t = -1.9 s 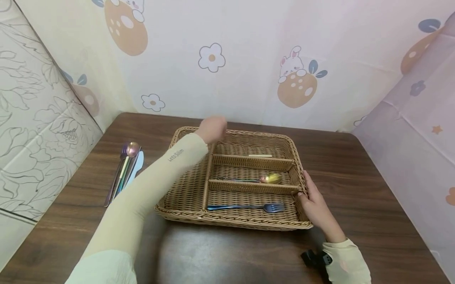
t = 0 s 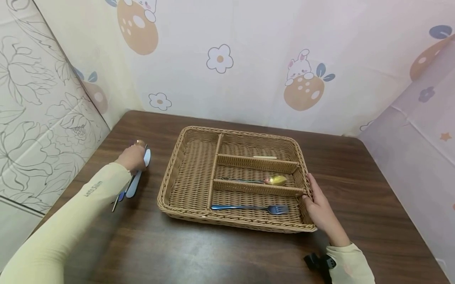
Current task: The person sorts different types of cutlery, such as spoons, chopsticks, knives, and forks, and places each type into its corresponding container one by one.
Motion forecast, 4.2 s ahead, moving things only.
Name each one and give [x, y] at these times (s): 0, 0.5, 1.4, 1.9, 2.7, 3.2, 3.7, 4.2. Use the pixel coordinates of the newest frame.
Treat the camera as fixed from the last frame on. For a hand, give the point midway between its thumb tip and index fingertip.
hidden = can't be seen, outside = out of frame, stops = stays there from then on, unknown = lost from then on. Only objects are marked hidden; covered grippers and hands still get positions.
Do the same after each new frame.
light blue plastic knife: [139, 174] [141, 174] [159, 155] [183, 159] [199, 165] [200, 169] stops
left hand: [146, 166] [150, 167] [164, 150] [190, 154] [208, 162] stops

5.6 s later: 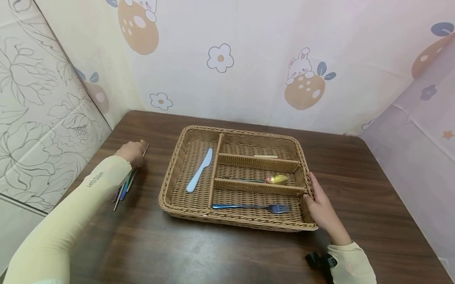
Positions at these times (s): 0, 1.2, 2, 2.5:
thin pinkish metal chopstick: [138, 167] [151, 147] [180, 133] [200, 130]
left hand: [147, 155] [154, 146] [182, 132] [202, 130]

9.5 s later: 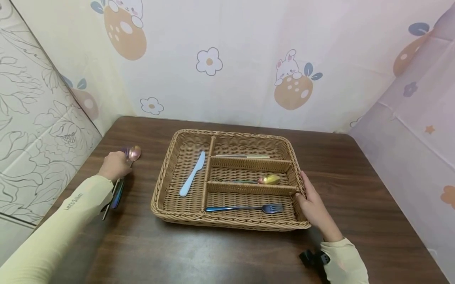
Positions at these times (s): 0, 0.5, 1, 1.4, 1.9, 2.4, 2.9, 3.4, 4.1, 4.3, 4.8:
iridescent pink spoon: [125, 172] [135, 160] [157, 147] [188, 148] [225, 153] [246, 157] [253, 164] [247, 170] [245, 172] [244, 173] [243, 176]
left hand: [131, 170] [136, 159] [160, 145] [191, 147] [231, 152] [253, 158] [264, 165] [262, 169] [263, 171] [263, 173] [261, 175]

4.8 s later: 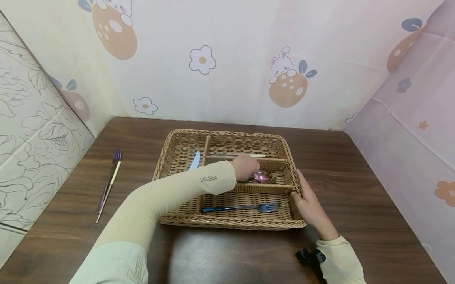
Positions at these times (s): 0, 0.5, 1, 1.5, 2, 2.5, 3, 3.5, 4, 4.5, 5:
cream-handled metal chopstick: [109, 191] [109, 191] [109, 191] [109, 191] [109, 191] [99, 192] [98, 194] [98, 183] [108, 155] [146, 142] [182, 134]
left hand: [257, 174] [256, 165] [229, 154] [174, 156] [126, 166] [114, 177] [116, 180] [118, 167] [136, 145] [168, 140] [197, 134]

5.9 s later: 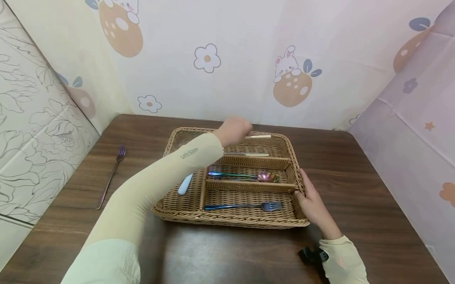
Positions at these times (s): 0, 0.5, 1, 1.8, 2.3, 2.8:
cream-handled metal chopstick: [240, 138] [244, 146] [242, 152] stops
left hand: [253, 136] [255, 140] [256, 148] [253, 152] [252, 151] [235, 138]

